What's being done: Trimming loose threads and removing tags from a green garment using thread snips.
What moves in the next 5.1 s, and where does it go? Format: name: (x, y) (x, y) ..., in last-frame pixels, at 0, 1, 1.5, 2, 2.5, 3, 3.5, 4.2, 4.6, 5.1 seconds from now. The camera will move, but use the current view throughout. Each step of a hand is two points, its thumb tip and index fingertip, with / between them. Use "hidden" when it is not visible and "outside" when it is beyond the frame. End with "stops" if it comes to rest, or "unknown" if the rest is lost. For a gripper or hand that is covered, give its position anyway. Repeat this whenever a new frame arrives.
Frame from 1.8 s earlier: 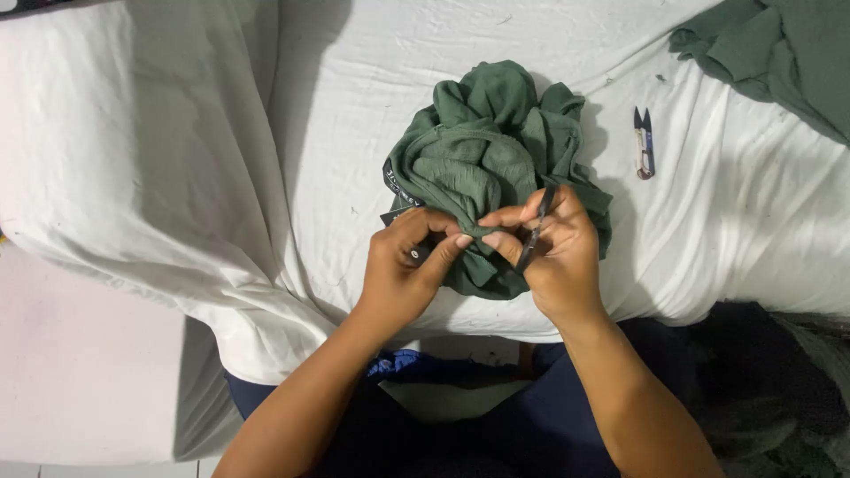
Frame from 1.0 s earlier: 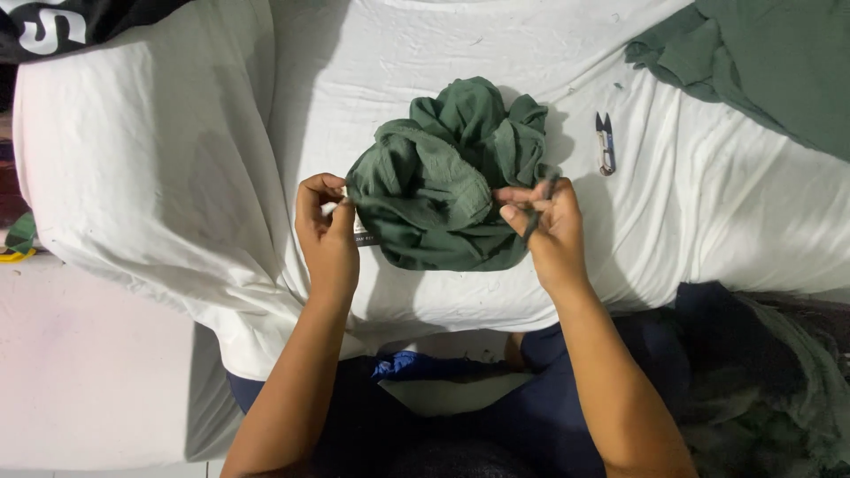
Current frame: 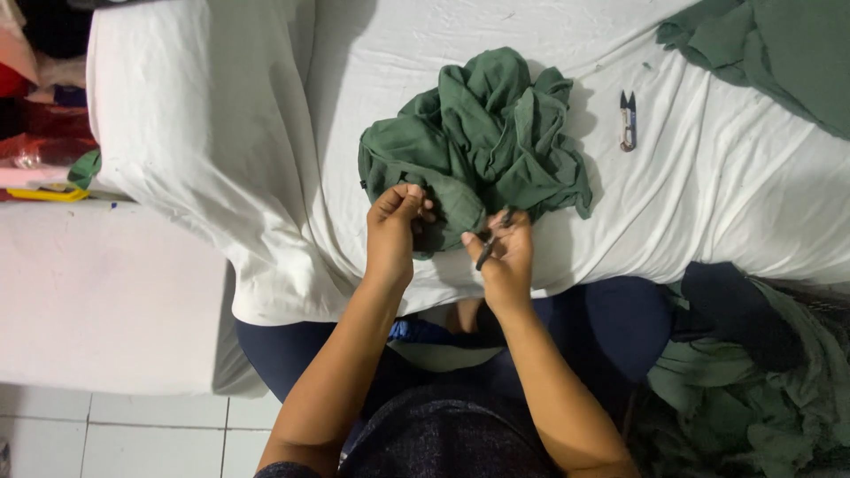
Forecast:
green garment with black tag: (471, 149) (468, 151) (468, 150) (492, 132) (488, 91) (458, 108) (454, 126) (457, 107) stops
black-handled scissors: (494, 236) (462, 268) (535, 175) (830, 168) (847, 131) (516, 166) (546, 144) (543, 149) (527, 172) (493, 192)
left hand: (417, 189)/(428, 194) (342, 202)/(363, 223) (448, 215)/(392, 155) (303, 99)/(285, 81) outside (448, 148)/(453, 130) (424, 186)/(440, 154) (468, 173)/(467, 175) (463, 216)/(457, 224) (456, 173)/(460, 189)
right hand: (468, 233)/(500, 224) (449, 269)/(463, 258) (535, 176)/(560, 164) (768, 137)/(818, 154) (791, 87)/outside (481, 164)/(517, 155) (526, 144)/(553, 140) (523, 150)/(546, 147) (499, 168)/(528, 164) (476, 182)/(490, 171)

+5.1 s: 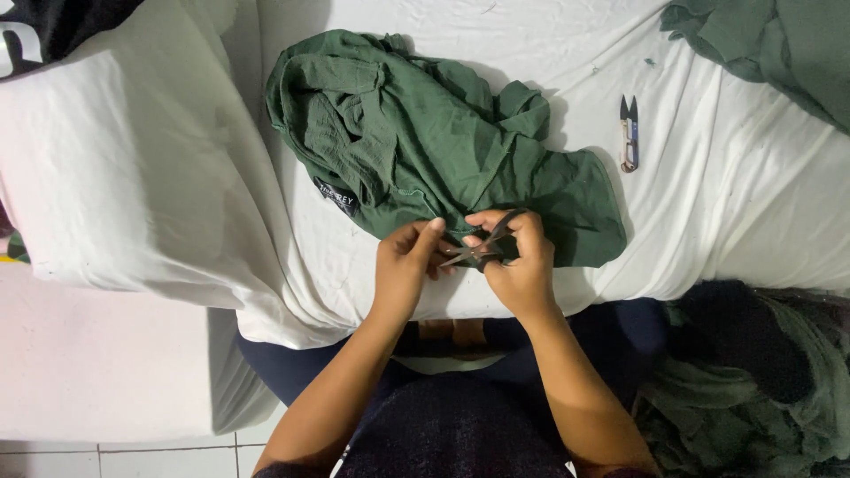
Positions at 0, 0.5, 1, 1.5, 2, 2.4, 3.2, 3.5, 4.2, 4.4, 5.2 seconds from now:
black-handled scissors: (483, 247) (521, 268) (510, 279) (514, 255) (481, 242) (529, 231) (525, 231) (522, 232) (521, 231) (516, 234) (527, 234)
left hand: (441, 222)/(446, 234) (441, 225)/(447, 238) (428, 232)/(425, 233) (457, 241)/(448, 224) (454, 243)/(450, 224) (439, 244)/(437, 231) (453, 251)/(449, 234) (444, 244)/(452, 242) (431, 240)/(438, 253) (448, 241)/(456, 248) (446, 243)/(454, 252)
right hand: (464, 234)/(479, 226) (479, 253)/(515, 252) (477, 286)/(516, 238) (488, 267)/(507, 241) (465, 245)/(489, 235) (500, 228)/(526, 228) (487, 238)/(515, 233) (486, 238)/(512, 235) (486, 241)/(512, 234) (480, 243)/(510, 237) (496, 237)/(528, 234)

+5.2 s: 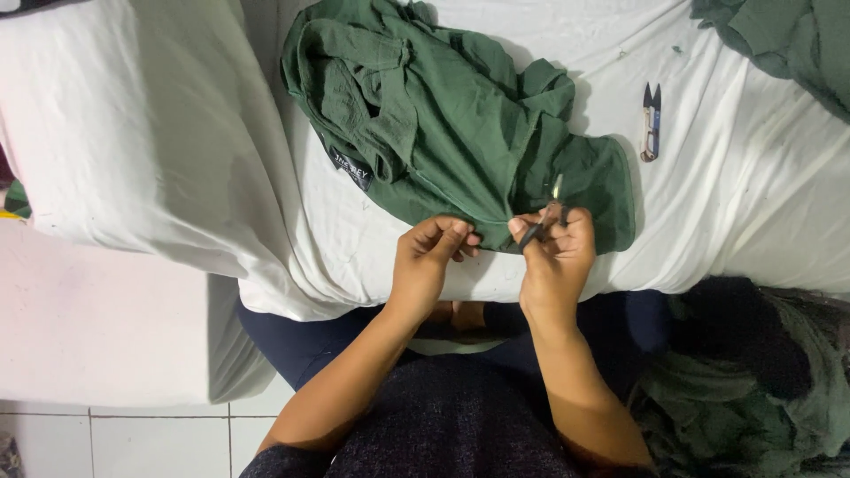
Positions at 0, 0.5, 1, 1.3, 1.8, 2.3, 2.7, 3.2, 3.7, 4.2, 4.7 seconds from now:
green garment with black tag: (449, 126) (455, 130) (459, 146) (460, 147) (457, 145) (456, 147) (456, 148) (455, 147) (459, 144) stops
black-handled scissors: (546, 218) (573, 211) (576, 218) (546, 246) (526, 231) (517, 249) (508, 222) (486, 263) (473, 239) (482, 224) (480, 246)
left hand: (463, 222)/(471, 231) (393, 164)/(388, 168) (381, 200)/(371, 196) (397, 219)/(403, 212) (406, 205)/(425, 203) (433, 236)/(425, 208) (428, 231)/(423, 209) (425, 239)/(418, 215) (425, 237)/(409, 238) (432, 213)/(427, 208) (415, 205)/(413, 212)
right hand: (514, 219)/(547, 218) (540, 207)/(574, 208) (553, 221)/(584, 213) (525, 236)/(539, 232) (497, 224)/(523, 225) (496, 242)/(517, 243) (484, 218)/(505, 217) (479, 269)/(488, 255) (443, 240)/(465, 229) (449, 223)/(466, 209) (448, 262)/(468, 237)

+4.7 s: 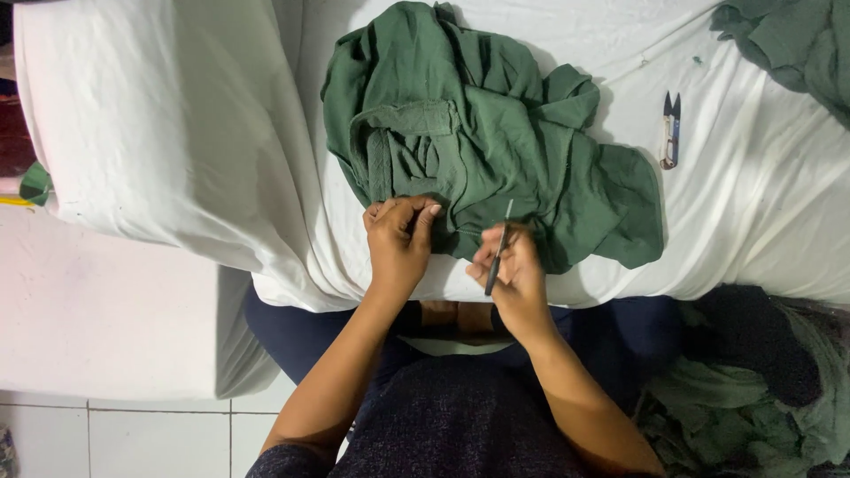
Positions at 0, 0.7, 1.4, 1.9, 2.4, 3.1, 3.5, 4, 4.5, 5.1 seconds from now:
green garment with black tag: (478, 141) (482, 143) (480, 149) (485, 151) (494, 156) stops
black-handled scissors: (499, 247) (521, 220) (498, 210) (516, 209) (529, 208) (547, 220) (568, 209) (556, 215) stops
left hand: (435, 205)/(433, 212) (461, 289)/(454, 287) (413, 181)/(407, 160) (427, 171)/(427, 167) (471, 253)/(474, 245) (481, 234)/(483, 233) (503, 335)/(478, 331) (492, 231)/(486, 219) (479, 240)/(480, 244) (489, 292)/(476, 271)
right hand: (467, 263)/(487, 238) (488, 229)/(498, 232) (482, 209)/(481, 203) (486, 215)/(492, 213) (494, 215)/(511, 219) (507, 228)/(522, 231) (528, 212)/(543, 220) (512, 225)/(526, 225) (514, 225)/(534, 230) (519, 219)/(538, 226)

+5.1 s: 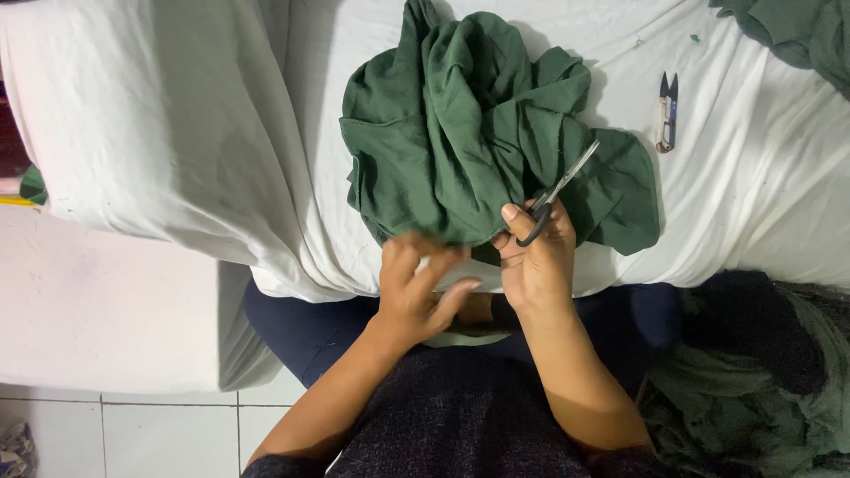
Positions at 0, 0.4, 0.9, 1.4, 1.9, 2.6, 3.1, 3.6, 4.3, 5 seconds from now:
black-handled scissors: (551, 199) (559, 208) (507, 220) (497, 202) (523, 205) (519, 226) (507, 220) (473, 248) (497, 242) (502, 215)
left hand: (476, 279)/(462, 257) (452, 215)/(456, 216) (451, 219)/(459, 216) (429, 213)/(442, 214) (424, 212)/(436, 213) (413, 193)/(424, 192) (420, 196)/(426, 192) (434, 209)/(434, 194) (444, 215)/(419, 176) (449, 219)/(434, 193)
right hand: (508, 205)/(528, 212) (519, 214)/(516, 200) (472, 213)/(486, 207) (461, 202)/(482, 173) (486, 195)/(505, 185) (482, 217)/(501, 218) (475, 212)/(494, 213) (441, 233)/(462, 218) (469, 242)/(496, 234) (466, 210)/(487, 206)

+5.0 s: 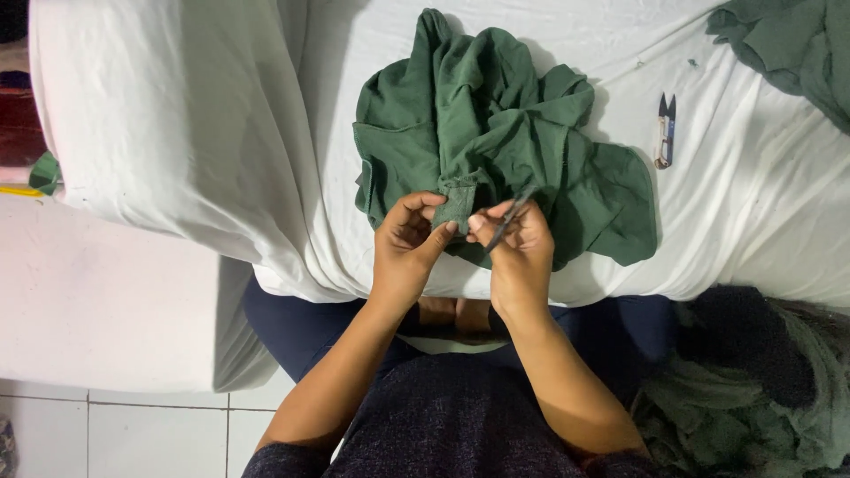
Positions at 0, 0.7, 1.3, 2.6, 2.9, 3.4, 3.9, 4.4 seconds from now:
black-handled scissors: (506, 223) (518, 234) (456, 286) (527, 211) (536, 227) (526, 242) (512, 248) (523, 235)
left hand: (454, 225)/(441, 200) (422, 219)/(425, 218) (411, 223)/(417, 223) (455, 223)/(431, 202) (455, 226)/(456, 231) (467, 239)/(455, 229) (473, 238)/(451, 229) (470, 237)/(457, 218)
right hand: (471, 217)/(491, 213) (473, 237)/(489, 236) (447, 298)/(440, 318) (484, 215)/(509, 207) (491, 228)/(516, 221) (484, 240)/(510, 235) (477, 242)/(502, 241) (483, 236)/(507, 232)

